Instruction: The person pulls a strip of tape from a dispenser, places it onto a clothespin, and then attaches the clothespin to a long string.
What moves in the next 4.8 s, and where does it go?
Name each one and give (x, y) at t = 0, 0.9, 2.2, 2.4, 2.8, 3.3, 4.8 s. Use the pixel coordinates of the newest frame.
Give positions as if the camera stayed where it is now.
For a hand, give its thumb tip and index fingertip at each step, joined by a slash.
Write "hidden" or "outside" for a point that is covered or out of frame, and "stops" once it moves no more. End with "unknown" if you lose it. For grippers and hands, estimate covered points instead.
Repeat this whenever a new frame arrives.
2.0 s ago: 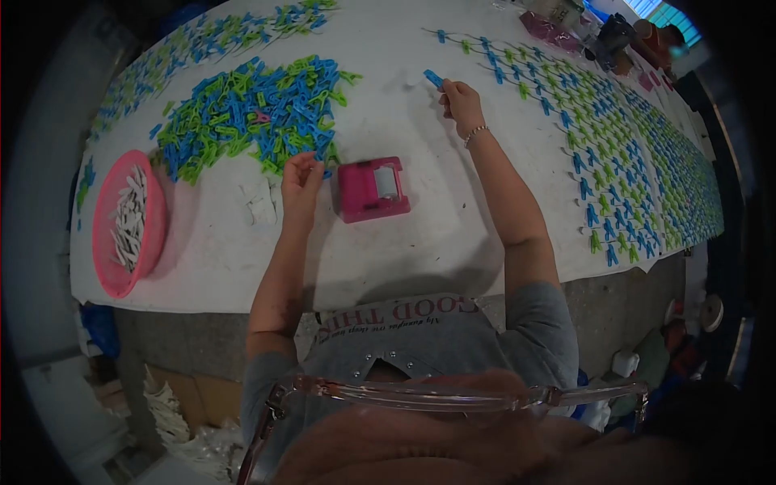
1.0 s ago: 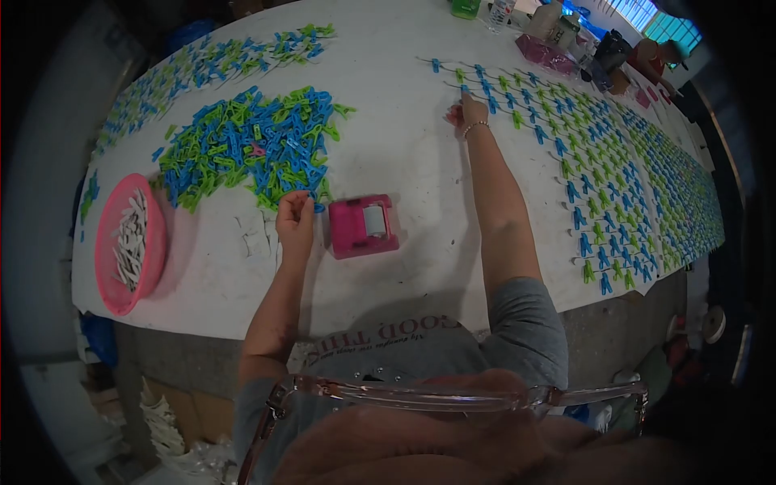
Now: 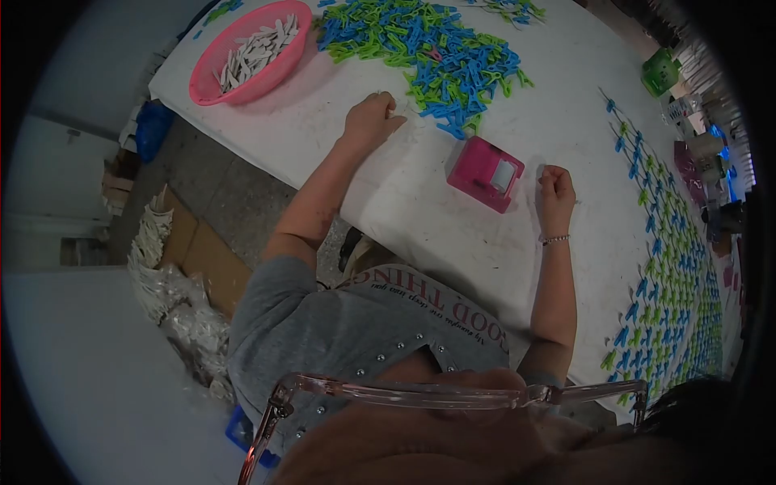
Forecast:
white tape strip: (381, 95) (500, 149) (530, 171) (527, 160) (506, 153) (511, 179) (475, 126)
left hand: (401, 116)/(390, 113) (494, 146)/(498, 141) (508, 175)/(507, 170) (510, 176)/(508, 170) (497, 159)/(506, 143) (489, 171)/(495, 160) (478, 139)/(477, 119)
right hand: (546, 172)/(545, 172) (517, 171)/(517, 162) (541, 175)/(545, 160) (527, 173)/(538, 153) (506, 179)/(514, 159) (522, 193)/(527, 175) (531, 124)/(535, 121)

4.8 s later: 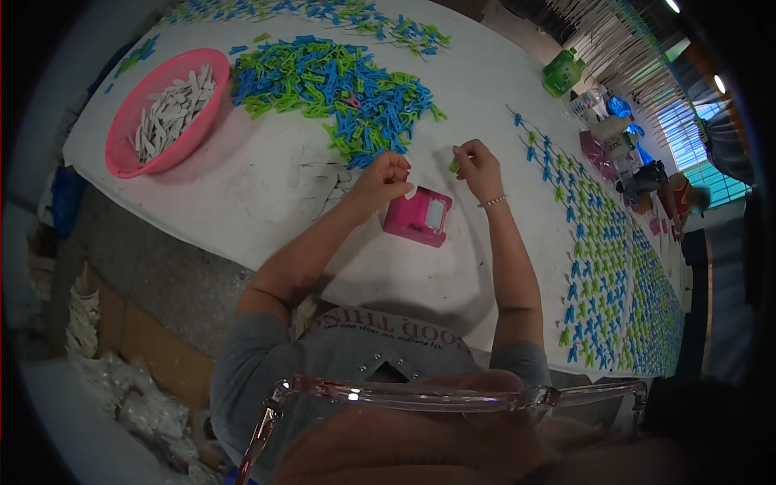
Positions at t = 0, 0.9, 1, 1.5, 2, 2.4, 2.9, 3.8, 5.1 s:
green clothespin: (457, 164) (442, 202) (442, 202) (497, 144) (515, 132) stops
white tape strip: (409, 173) (432, 189) (433, 189) (492, 137) (516, 128) stops
white tape strip: hidden hidden hidden hidden hidden hidden hidden (321, 156) (435, 206)
left hand: (412, 185)/(408, 166) (423, 208)/(421, 183) (423, 209)/(422, 185) (400, 167)/(395, 155) (397, 170)/(395, 162) (396, 172)/(394, 164) (395, 167)/(392, 162) (304, 161)/(304, 155) (424, 200)/(428, 197)
right hand: (454, 159)/(457, 155) (452, 216)/(458, 201) (452, 216)/(458, 201) (506, 149)/(497, 151) (517, 133)/(512, 131) (521, 135)/(515, 132) (497, 149)/(494, 150) (473, 212)/(472, 209) (443, 215)/(445, 207)

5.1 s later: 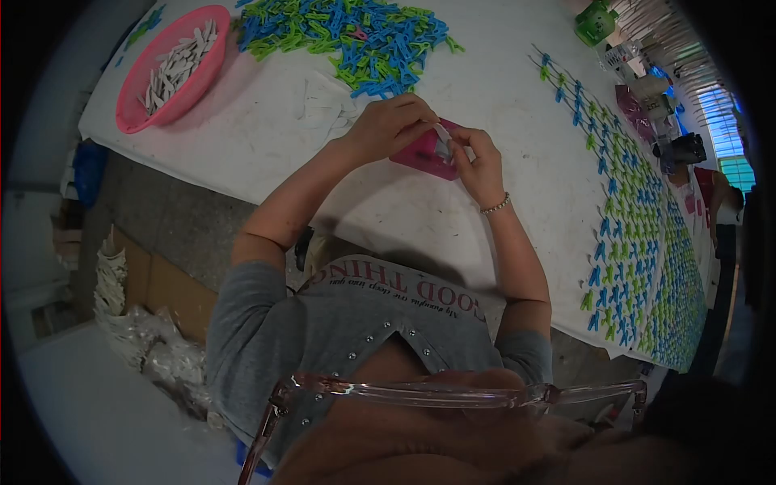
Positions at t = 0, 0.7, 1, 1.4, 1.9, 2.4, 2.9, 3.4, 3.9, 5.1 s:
green clothespin: (453, 45) (453, 45) (453, 45) (453, 45) (453, 45) (453, 45) (453, 45) (454, 43) (465, 91) (505, 50)
white tape strip: (443, 132) (463, 144) (479, 134) (465, 126) (445, 138) (472, 144) (446, 104) (429, 91) (415, 97) (499, 45)
left hand: (428, 125)/(432, 121) (437, 139)/(434, 133) (454, 144)/(451, 138) (449, 138)/(450, 122) (426, 133)/(431, 117) (449, 144)/(454, 131) (429, 124)/(428, 106) (416, 116)/(414, 96) (408, 107)/(406, 87) (403, 95)/(399, 85)
right hand: (453, 144)/(455, 135) (477, 153)/(476, 144) (487, 138)/(486, 122) (456, 140)/(460, 119) (460, 151)/(458, 132) (492, 158)/(490, 137) (500, 145)/(515, 129) (451, 51)/(464, 44) (472, 104)/(474, 89) (510, 52)/(504, 53)

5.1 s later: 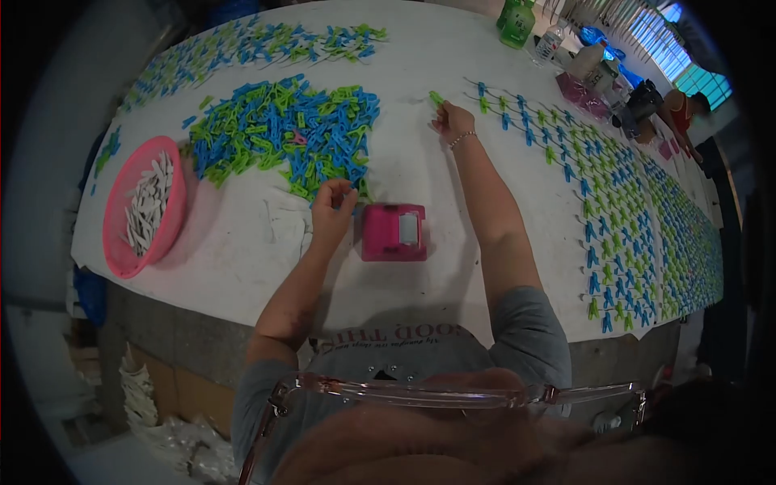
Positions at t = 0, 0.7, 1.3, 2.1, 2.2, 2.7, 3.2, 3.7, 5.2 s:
green clothespin: (438, 101) (461, 89) stops
white tape strip: (430, 97) (457, 85) stops
white tape strip: hidden hidden hidden hidden hidden hidden hidden (276, 178) (405, 229)
left hand: (353, 193)/(347, 185) (356, 197)/(352, 190) (357, 196)/(352, 189) (357, 198)/(354, 190) (358, 199)/(355, 190) (357, 197)/(352, 191) (310, 187)/(307, 182) (277, 177)/(265, 170) (382, 229)/(381, 226)
right hand: (443, 101)/(437, 105) (461, 91)/(456, 89) (456, 86)/(450, 90) (443, 99)/(454, 100) unknown

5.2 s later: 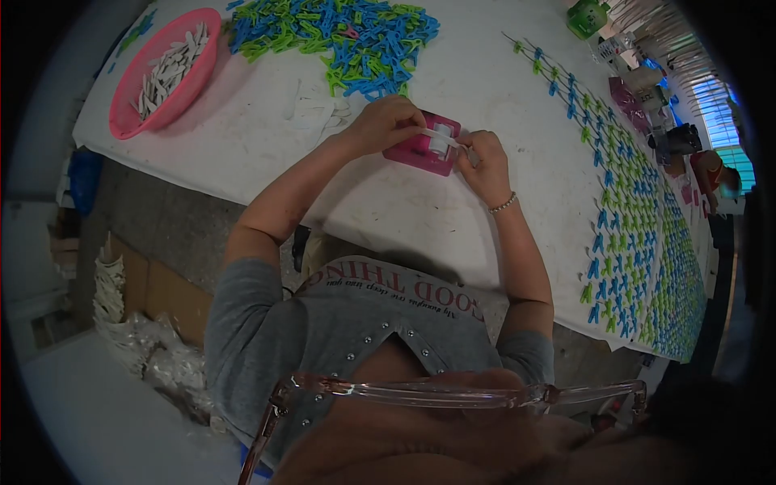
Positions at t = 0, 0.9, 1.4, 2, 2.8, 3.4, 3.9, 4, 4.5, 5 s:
blue clothespin: hidden hidden hidden hidden (406, 63) (486, 132) (457, 121) (450, 122) (443, 127) (484, 46)
white tape strip: (441, 137) (454, 121) (443, 140) (476, 139) (418, 84) (419, 87) (424, 98) (426, 102) (433, 112) (473, 39)
left hand: (419, 130)/(418, 126) (441, 129)/(443, 112) (418, 135)/(422, 125) (452, 146)/(459, 133) (412, 113)/(407, 91) (413, 117)/(409, 94) (416, 125)/(415, 99) (415, 128)/(416, 102) (414, 138)/(421, 111) (396, 90)/(393, 85)
right hand: (463, 150)/(461, 142) (447, 140)/(453, 120) (456, 153)/(455, 133) (492, 144)/(491, 120) (402, 74)/(413, 72) (487, 146)/(499, 130) (468, 144)/(474, 120) (462, 146)/(464, 126) (452, 150)/(458, 124) (491, 52)/(485, 55)

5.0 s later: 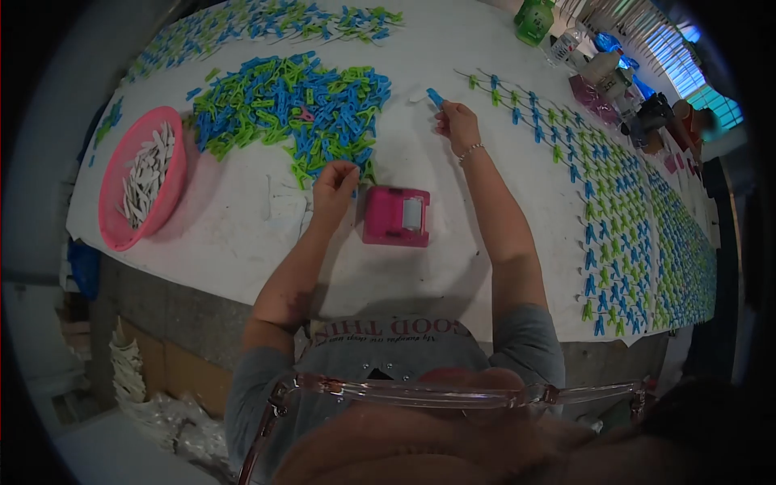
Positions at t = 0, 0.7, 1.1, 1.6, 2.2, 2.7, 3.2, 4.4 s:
blue clothespin: (436, 98) (445, 64) (448, 67) stops
white tape strip: (423, 93) (444, 61) stops
right hand: (445, 102)/(440, 106) (446, 66)/(441, 64) (448, 88)/(452, 87) (475, 109)/(487, 110) (475, 108)/(485, 109) (453, 92)/(466, 92) (452, 94)/(467, 93) (428, 78)/(443, 77)

